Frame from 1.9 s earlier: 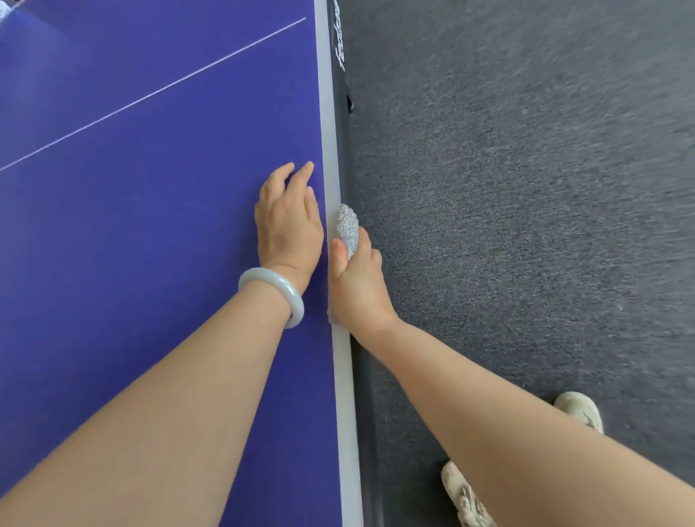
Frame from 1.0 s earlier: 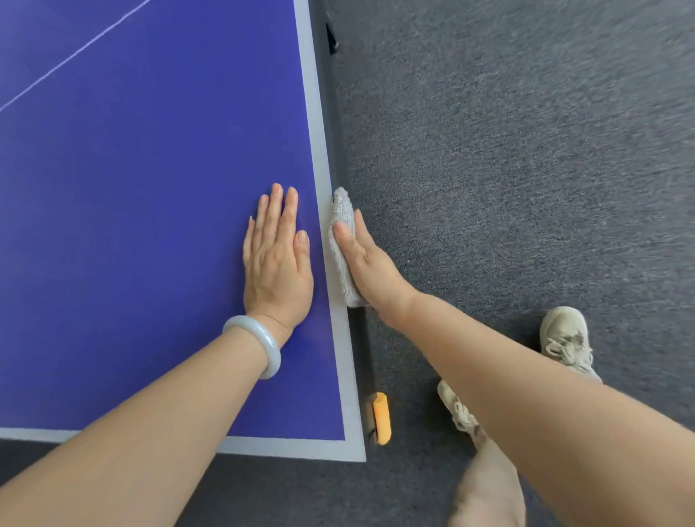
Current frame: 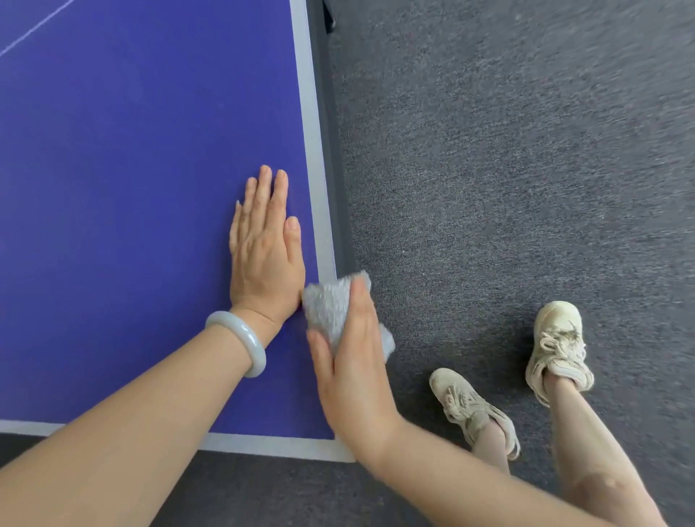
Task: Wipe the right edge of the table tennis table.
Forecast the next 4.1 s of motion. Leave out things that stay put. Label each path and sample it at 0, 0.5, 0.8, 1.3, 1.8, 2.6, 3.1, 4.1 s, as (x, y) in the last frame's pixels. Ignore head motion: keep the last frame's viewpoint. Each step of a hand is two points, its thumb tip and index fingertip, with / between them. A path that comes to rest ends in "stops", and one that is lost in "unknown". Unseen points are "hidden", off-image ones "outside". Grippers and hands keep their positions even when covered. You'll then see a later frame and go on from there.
light gray cleaning cloth: (337, 311) (338, 286) (324, 161) (317, 112) (308, 29) (311, 36) (322, 152) outside
left hand: (284, 218)/(275, 174) (285, 217)/(277, 174) (274, 188)/(281, 166) (262, 21)/outside (263, 11)/outside (263, 20)/outside (263, 27)/outside outside
right hand: (313, 328)/(360, 273) (321, 297)/(354, 252) (306, 164)/(339, 149) (302, 111)/(337, 94) (290, 22)/(327, 15) (295, 31)/(322, 17) (304, 161)/(337, 123) outside

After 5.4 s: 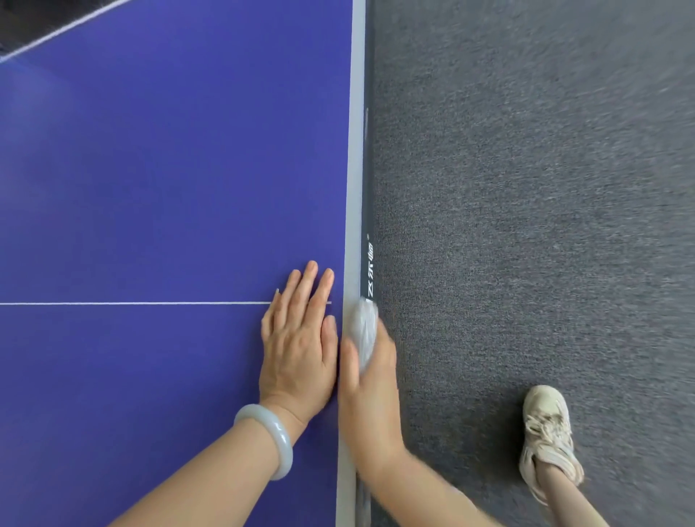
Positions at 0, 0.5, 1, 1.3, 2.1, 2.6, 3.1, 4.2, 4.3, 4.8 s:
light gray cleaning cloth: (364, 330) (368, 262) (363, 199) (361, 201) (362, 131) (365, 72) (362, 74) outside outside outside
left hand: (323, 315)/(325, 272) (324, 316)/(326, 273) (323, 296)/(327, 270) (320, 174)/(311, 144) (324, 167)/(313, 144) (325, 178)/(318, 163) (329, 31)/(325, 7) (326, 26)/(327, 19) stops
right hand: (347, 341)/(367, 305) (351, 269)/(369, 252) (346, 199)/(365, 204) (347, 204)/(372, 198) (346, 129)/(369, 134) (351, 66)/(368, 91) (351, 67)/(376, 73) outside outside outside

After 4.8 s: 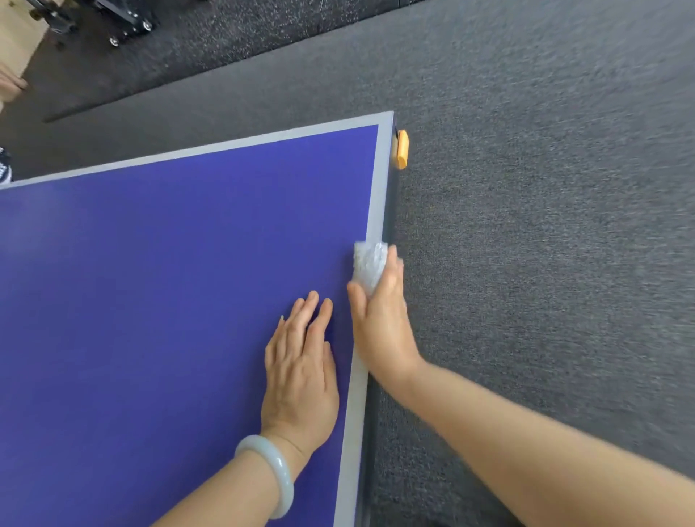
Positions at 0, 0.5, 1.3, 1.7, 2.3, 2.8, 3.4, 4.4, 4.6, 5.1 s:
light gray cleaning cloth: (370, 267) (392, 130) (384, 204) (388, 335) (370, 380) (368, 429) (358, 515) (373, 287) (375, 213) (380, 179)
left hand: (320, 344)/(323, 303) (322, 344)/(326, 308) (342, 296)/(344, 260) stops
right hand: (355, 278)/(395, 244) (379, 137)/(406, 137) (370, 210)/(402, 197) (376, 347)/(390, 312) (356, 396)/(387, 357) (351, 445)/(383, 393) outside/(385, 471) (360, 301)/(394, 266) (365, 230)/(400, 200) (373, 197)/(396, 166)

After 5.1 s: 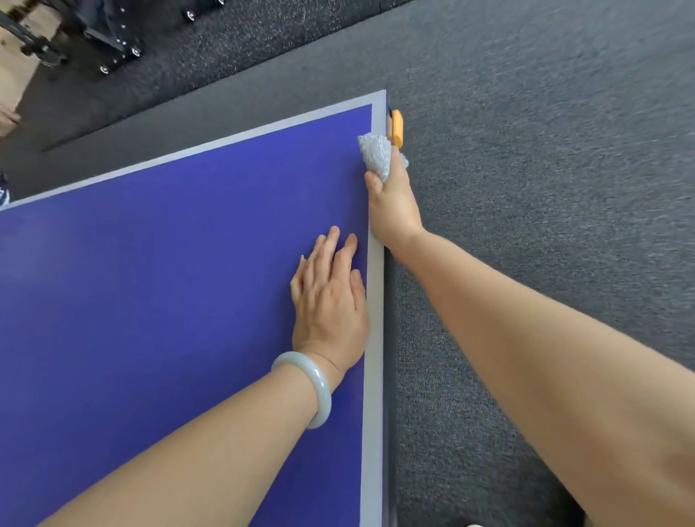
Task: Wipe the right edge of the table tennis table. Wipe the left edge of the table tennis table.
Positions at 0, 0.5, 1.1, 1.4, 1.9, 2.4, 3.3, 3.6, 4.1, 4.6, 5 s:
light gray cleaning cloth: (378, 156) (376, 155) (382, 244) (386, 168) (390, 217) (409, 336) (650, 45) outside (330, 48) (343, 85) (271, 134)
left hand: (347, 270)/(346, 235) (348, 273)/(348, 236) (351, 267)/(348, 234) (347, 271)/(347, 236) (349, 270)/(348, 237) (351, 269)/(351, 239) (361, 314)/(367, 305) (329, 195)/(330, 196) (275, 130)/(267, 132) (240, 137)/(215, 144) (233, 136)/(218, 146)
right hand: (372, 174)/(392, 143) (373, 175)/(393, 137) (367, 261)/(395, 226) (368, 177)/(385, 168) (371, 223)/(381, 228) (404, 321)/(399, 330) (626, 66)/(664, 72) outside (324, 50)/(324, 54) (321, 76)/(312, 103) (270, 126)/(259, 134)

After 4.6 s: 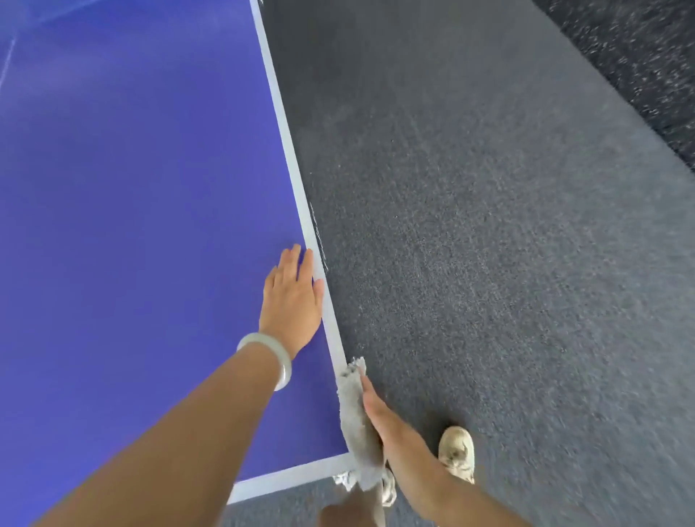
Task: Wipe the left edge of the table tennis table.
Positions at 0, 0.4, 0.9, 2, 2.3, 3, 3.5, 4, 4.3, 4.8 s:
light gray cleaning cloth: (358, 422) (329, 311) (322, 284) (333, 299) (325, 269) (333, 341) (339, 378) (318, 271) (304, 222) (303, 220)
left hand: (314, 280)/(305, 251) (309, 277)/(307, 250) (309, 281)/(307, 251) (309, 279)/(307, 253) (309, 277)/(306, 252) (309, 277)/(305, 250) (308, 276)/(304, 249) (314, 279)/(306, 251) (309, 278)/(303, 251) (267, 195)/(261, 178)
right hand: (361, 394)/(358, 365) (330, 314)/(338, 287) (325, 280)/(329, 264) (337, 287)/(331, 282) (329, 261)/(318, 253) (337, 336)/(341, 311) (346, 380)/(352, 342) (322, 274)/(326, 254) (307, 221)/(306, 213) (302, 213)/(309, 202)

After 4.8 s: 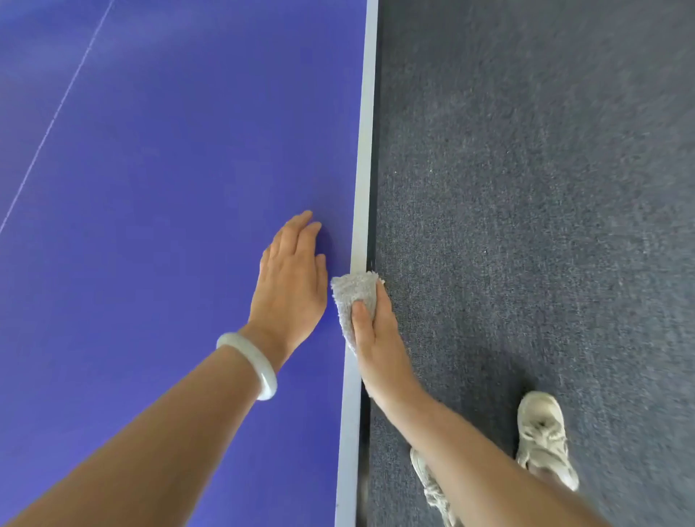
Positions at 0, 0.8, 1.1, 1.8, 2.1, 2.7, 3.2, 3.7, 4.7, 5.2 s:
light gray cleaning cloth: (354, 302) (363, 133) (364, 170) (362, 163) (362, 140) (362, 73) (363, 75) (367, 68) (382, 12) outside
left hand: (312, 258)/(312, 228) (329, 156)/(326, 130) (333, 155)/(327, 130) (327, 158)/(326, 131) (327, 160)/(325, 132) (331, 153)/(326, 134) (335, 150)/(329, 149) (346, 9)/outside stops
right hand: (354, 298)/(370, 272) (369, 118)/(381, 119) (359, 171)/(381, 145) (365, 148)/(381, 145) (362, 131)/(383, 125) (363, 60)/(375, 69) (365, 61)/(382, 66) (368, 57)/(383, 62) outside/(384, 9) outside

